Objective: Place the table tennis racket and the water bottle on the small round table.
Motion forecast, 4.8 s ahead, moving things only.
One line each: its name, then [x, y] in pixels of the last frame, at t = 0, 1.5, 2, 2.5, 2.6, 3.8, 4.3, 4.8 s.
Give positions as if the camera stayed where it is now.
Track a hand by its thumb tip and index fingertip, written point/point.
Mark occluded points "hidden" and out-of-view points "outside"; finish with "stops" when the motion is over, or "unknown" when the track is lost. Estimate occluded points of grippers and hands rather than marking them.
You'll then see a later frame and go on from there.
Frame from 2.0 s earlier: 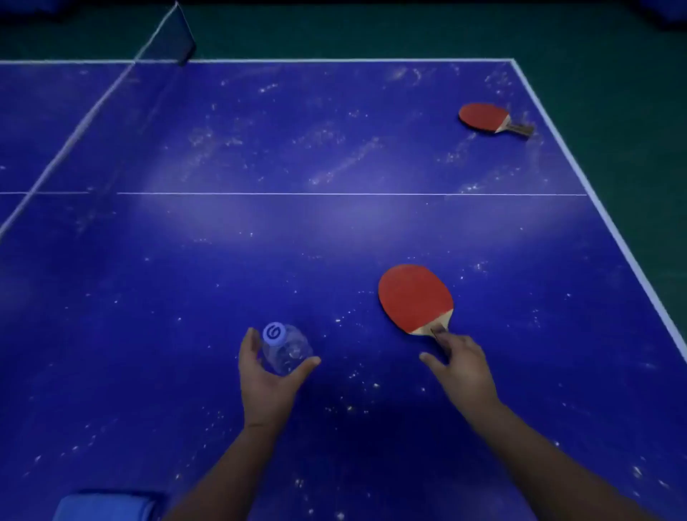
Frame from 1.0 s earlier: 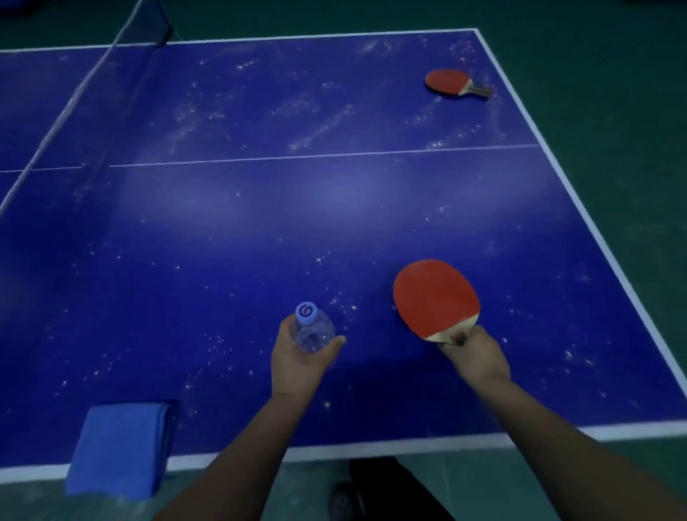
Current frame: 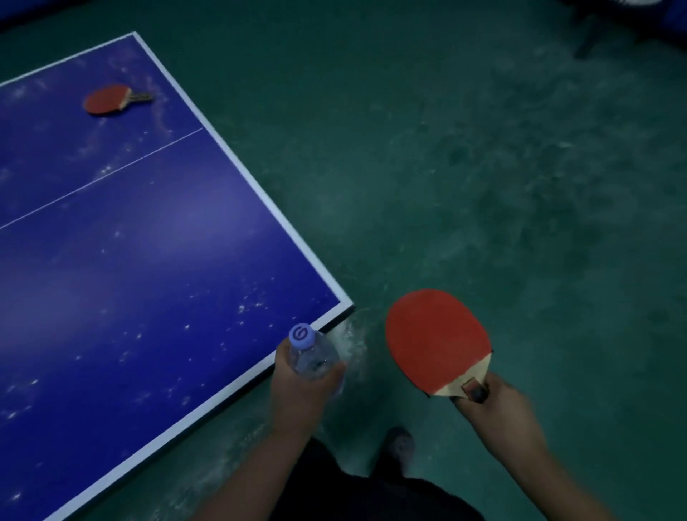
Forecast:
clear water bottle with blue cap: [312, 354] [208, 98] [125, 89] [94, 93] [92, 94] [152, 38] outside outside
red table tennis racket: [440, 345] [253, 79] [156, 72] [101, 90] [104, 94] [194, 40] outside outside
red table tennis racket: [112, 100] [112, 100] [112, 100] hidden hidden [197, 52] [325, 10] outside
left hand: [345, 367]/[314, 341] [226, 92]/[200, 93] [133, 76]/[113, 90] [105, 83]/[86, 93] [103, 83]/[85, 95] [168, 32]/[148, 36] outside outside
right hand: [457, 396]/[479, 407] [285, 93]/[289, 82] [184, 82]/[189, 75] [123, 97]/[133, 94] [124, 101]/[136, 98] [225, 60]/[223, 47] [343, 27]/[350, 21] [421, 11]/[430, 5]

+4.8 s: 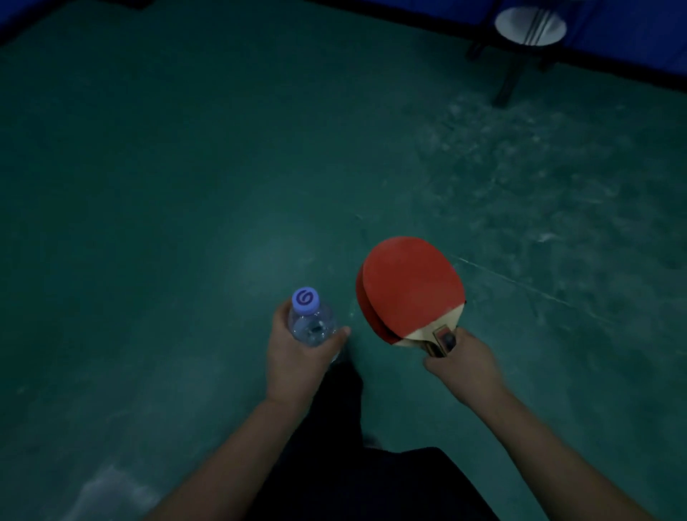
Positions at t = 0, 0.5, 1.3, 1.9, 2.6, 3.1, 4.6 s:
clear water bottle with blue cap: [311, 320] [391, 140] outside outside outside outside outside
red table tennis racket: [414, 291] [471, 101] outside outside outside outside outside
red table tennis racket: [395, 312] [450, 170] [535, 25] outside outside outside outside
left hand: [347, 334]/[312, 307] [411, 157]/[393, 130] outside outside outside outside outside
right hand: [426, 359]/[444, 353] [467, 206]/[483, 203] [554, 46]/[567, 38] outside outside outside outside

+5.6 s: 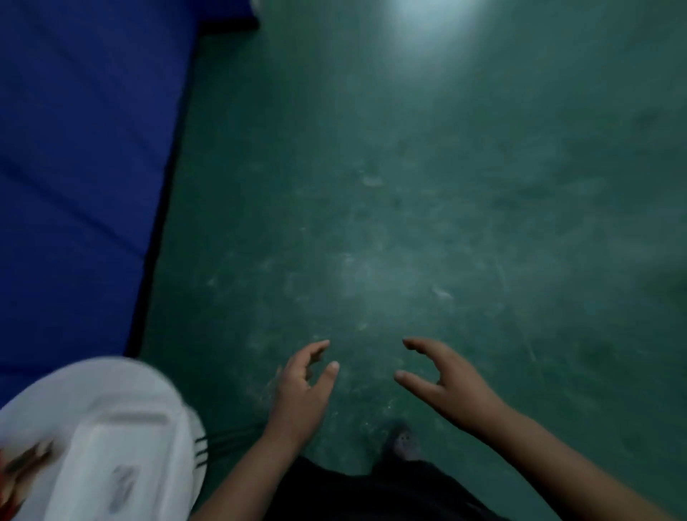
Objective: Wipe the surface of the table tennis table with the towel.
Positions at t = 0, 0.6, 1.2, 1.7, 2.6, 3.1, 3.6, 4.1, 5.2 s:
left hand: [334, 367]/[330, 345] [492, 221]/[501, 202] [609, 102]/[621, 91] outside outside outside outside outside outside
right hand: [395, 376]/[400, 339] [562, 247]/[585, 235] [655, 132]/[682, 122] outside outside outside outside outside outside

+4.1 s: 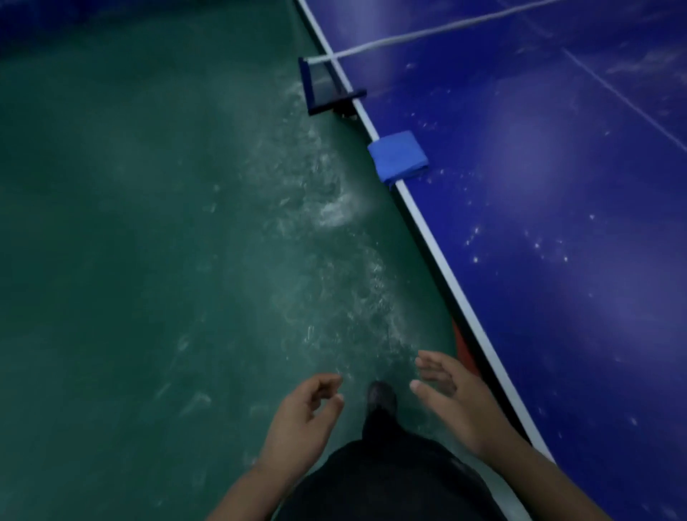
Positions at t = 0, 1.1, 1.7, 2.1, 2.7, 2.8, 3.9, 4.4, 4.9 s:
folded blue towel: [398, 157] [398, 157] [461, 140] [436, 127] [439, 109] [404, 113] [386, 117] [372, 121] [432, 124]
left hand: [338, 398]/[342, 383] [346, 146]/[350, 135] [374, 140]/[375, 135] [360, 114]/[358, 112] [346, 121]/[342, 112] [347, 122]/[344, 113] [343, 113]/[336, 109] [341, 113]/[337, 107] [373, 95]/[374, 91]
right hand: [409, 388]/[416, 357] [382, 152]/[385, 149] [447, 118]/[464, 119] [422, 113]/[433, 106] [426, 91]/[444, 91] [386, 103]/[401, 96] [371, 104]/[384, 98] [357, 113]/[367, 104] [421, 107]/[434, 102]

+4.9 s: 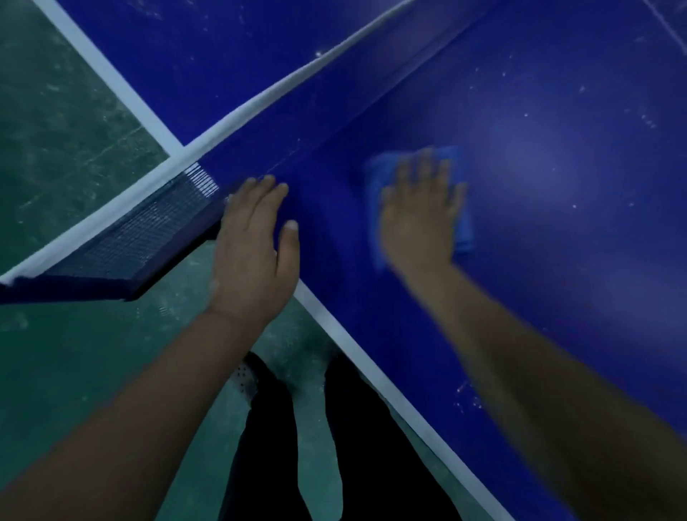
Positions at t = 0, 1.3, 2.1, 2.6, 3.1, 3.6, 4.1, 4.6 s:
folded blue towel: [419, 207] [471, 343] [550, 441] [571, 431] [574, 337] [573, 233] [534, 161] [479, 155]
left hand: [286, 222]/[278, 190] [353, 260]/[356, 212] [351, 260]/[357, 213] [351, 258]/[358, 213] [352, 260]/[357, 213] [350, 256]/[354, 215] [357, 241]/[343, 204] [353, 241]/[338, 211]
right hand: [395, 189]/[414, 157] [445, 320]/[467, 294] [555, 404]/[588, 410] [583, 396]/[614, 405] [573, 304]/[607, 304] [569, 202]/[596, 195] [518, 134]/[540, 119] [439, 145]/[454, 113]

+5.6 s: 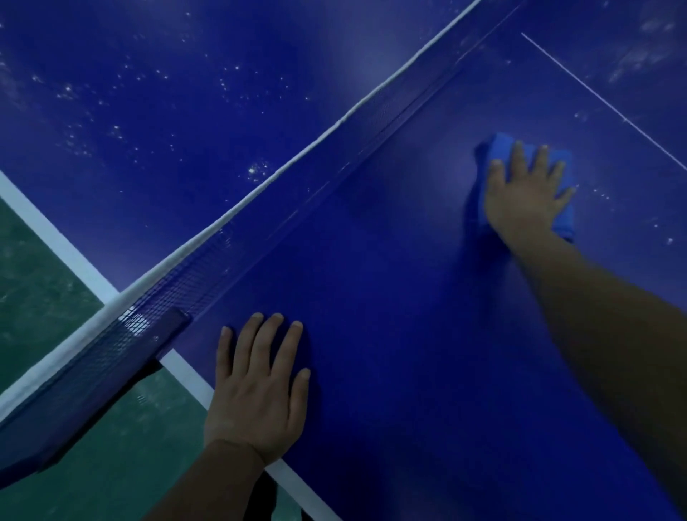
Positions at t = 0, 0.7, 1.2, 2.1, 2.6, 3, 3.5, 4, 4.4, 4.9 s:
folded blue towel: [525, 190] [492, 223] [525, 192] [466, 128] [486, 95] [477, 120] [585, 122] [599, 136] [554, 148] [557, 170]
left hand: [300, 368]/[289, 327] [388, 263]/[378, 222] [425, 216]/[417, 176] [409, 231]/[406, 196] [408, 232]/[406, 198] [409, 232]/[409, 193] [417, 218]/[405, 195] [410, 225]/[407, 192] [410, 226]/[405, 194] [412, 226]/[403, 196]
right hand: [495, 166]/[519, 148] [456, 205]/[470, 176] [491, 177]/[499, 152] [437, 136]/[428, 111] [461, 102]/[450, 83] [451, 132]/[438, 106] [563, 91]/[583, 80] [578, 108]/[599, 94] [528, 129]/[538, 112] [530, 154]/[537, 135]

